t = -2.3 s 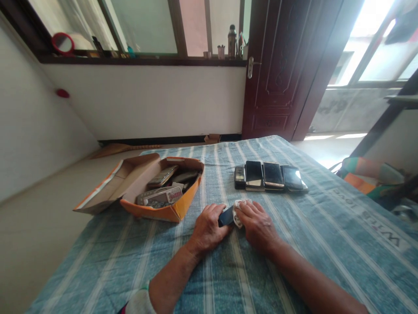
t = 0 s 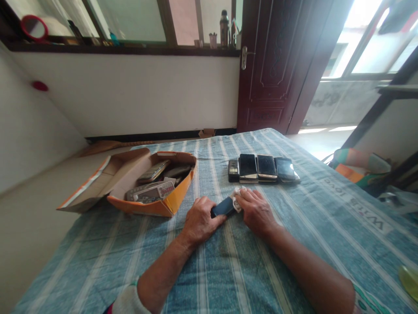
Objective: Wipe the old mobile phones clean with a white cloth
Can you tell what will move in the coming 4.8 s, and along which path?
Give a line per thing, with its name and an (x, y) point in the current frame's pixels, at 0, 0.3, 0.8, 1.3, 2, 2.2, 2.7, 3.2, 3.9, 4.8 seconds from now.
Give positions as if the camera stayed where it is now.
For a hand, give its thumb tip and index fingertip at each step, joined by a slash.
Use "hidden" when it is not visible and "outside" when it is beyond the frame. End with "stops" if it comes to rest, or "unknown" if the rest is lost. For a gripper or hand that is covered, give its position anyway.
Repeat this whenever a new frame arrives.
white cloth: (237, 202) (239, 199) (241, 195) (231, 206) (230, 206) (240, 198) (221, 201) (234, 203) (223, 207) (235, 203)
left hand: (223, 216)/(218, 212) (222, 217)/(217, 212) (219, 214)/(217, 212) (220, 214)/(219, 211) (221, 213)/(219, 199) stops
right hand: (242, 203)/(233, 198) (245, 201)/(236, 195) (248, 197)/(236, 192) (235, 209)/(225, 202) (235, 208)/(225, 202) (245, 200)/(235, 196) (222, 217)/(214, 212) (237, 204)/(228, 201) (225, 214)/(217, 210) (238, 202)/(229, 199)

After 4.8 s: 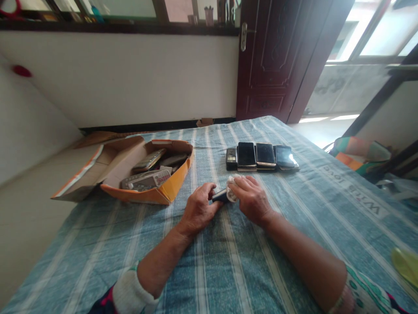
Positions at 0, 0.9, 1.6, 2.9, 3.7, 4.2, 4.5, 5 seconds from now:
blue and silver keypad phone: (221, 195) (218, 198) (215, 190) (213, 196) (210, 197) (219, 192) (221, 192) (211, 199)
white cloth: (231, 190) (231, 190) (235, 185) (224, 196) (219, 196) (235, 188) (241, 184) (220, 197)
left hand: (218, 201)/(217, 189) (224, 200)/(221, 199) (222, 193)/(219, 192) (223, 196)/(221, 195) (218, 197)/(218, 196) (218, 198)/(216, 197) (217, 198)/(214, 200) (216, 199)/(212, 205)
right hand: (235, 190)/(225, 187) (231, 190)/(223, 185) (240, 188)/(227, 181) (232, 198)/(219, 191) (228, 200)/(216, 194) (239, 188)/(230, 184) (246, 184)/(237, 180) (221, 204)/(213, 198)

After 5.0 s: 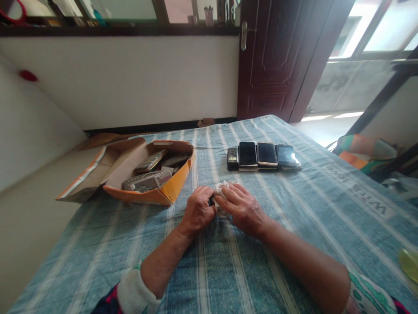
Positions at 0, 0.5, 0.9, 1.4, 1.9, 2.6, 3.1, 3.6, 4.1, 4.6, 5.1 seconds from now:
blue and silver keypad phone: (212, 200) (219, 195) (213, 200) (218, 196) (220, 194) (221, 194) (222, 193) (218, 195) (218, 193) stops
white cloth: (221, 197) (233, 189) (220, 192) (229, 193) (236, 188) (236, 188) (241, 186) (231, 191) stops
left hand: (217, 200)/(213, 205) (219, 200)/(215, 203) (215, 199)/(213, 205) (218, 199)/(214, 203) (220, 200)/(215, 203) (220, 200)/(215, 203) (220, 200)/(216, 203) (223, 197)/(217, 201) (223, 196)/(220, 198) stops
right hand: (222, 205)/(214, 198) (236, 190)/(227, 184) (223, 203)/(215, 198) (232, 193)/(225, 188) (240, 187)/(231, 184) (241, 186)/(233, 183) (246, 187)/(234, 181) (239, 193)/(223, 183) (242, 189)/(228, 183) (236, 192)/(224, 186) (239, 192)/(226, 182)

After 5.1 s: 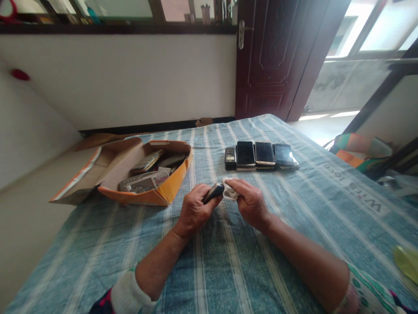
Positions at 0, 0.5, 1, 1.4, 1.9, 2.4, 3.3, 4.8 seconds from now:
white cloth: (229, 190) (225, 192) (227, 191) (230, 196) (221, 197) (220, 197) (223, 196) (229, 196)
left hand: (220, 195)/(216, 198) (220, 196)/(217, 198) (220, 195)/(217, 197) (220, 195)/(217, 197) (226, 200)/(222, 194) (218, 198)/(217, 195) (216, 198)/(216, 196) (218, 205)/(214, 206)
right hand: (237, 192)/(223, 182) (234, 194)/(220, 185) (235, 194)/(220, 187) (226, 193)/(219, 197) (229, 201)/(215, 191) (227, 199)/(215, 193) (227, 198)/(218, 195) (235, 193)/(225, 193)

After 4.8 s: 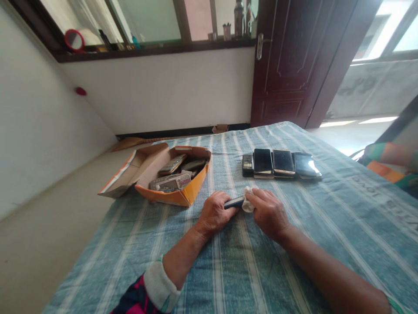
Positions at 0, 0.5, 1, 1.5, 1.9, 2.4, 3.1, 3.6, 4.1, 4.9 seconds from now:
blue and silver keypad phone: (234, 203) (236, 203) (237, 202) (238, 203) (234, 199) (234, 198) (235, 195) stops
white cloth: (248, 201) (252, 198) (255, 197) (255, 200) (253, 202) (254, 199) (256, 199) (253, 200) (260, 195) (256, 198)
left hand: (236, 208)/(232, 209) (235, 209)/(231, 209) (235, 209)/(231, 210) (235, 210)/(231, 211) (233, 206)/(229, 209) (235, 204)/(231, 207) stops
right hand: (254, 198)/(244, 198) (262, 199)/(248, 192) (262, 198)/(250, 195) (261, 201)/(248, 201) (257, 203)/(248, 207) (258, 200)/(246, 197) (251, 195)/(247, 191) (249, 202)/(245, 193) (255, 192)/(255, 181) (252, 193)/(249, 188)

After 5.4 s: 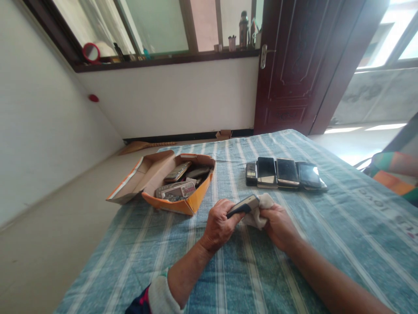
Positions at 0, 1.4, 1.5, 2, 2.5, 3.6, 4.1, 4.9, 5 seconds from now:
white cloth: (259, 212) (265, 202) (264, 202) (263, 204) stops
left hand: (244, 212)/(241, 216) (235, 213)/(232, 215) (234, 213)/(231, 215) (234, 214)/(232, 215) (234, 216)/(232, 217) (241, 216)/(236, 218) (245, 222)/(239, 218) (243, 224)/(241, 213) (241, 222)/(239, 211)
right hand: (254, 211)/(252, 205) (262, 201)/(261, 196) (262, 200)/(260, 197) (261, 201)/(259, 201) stops

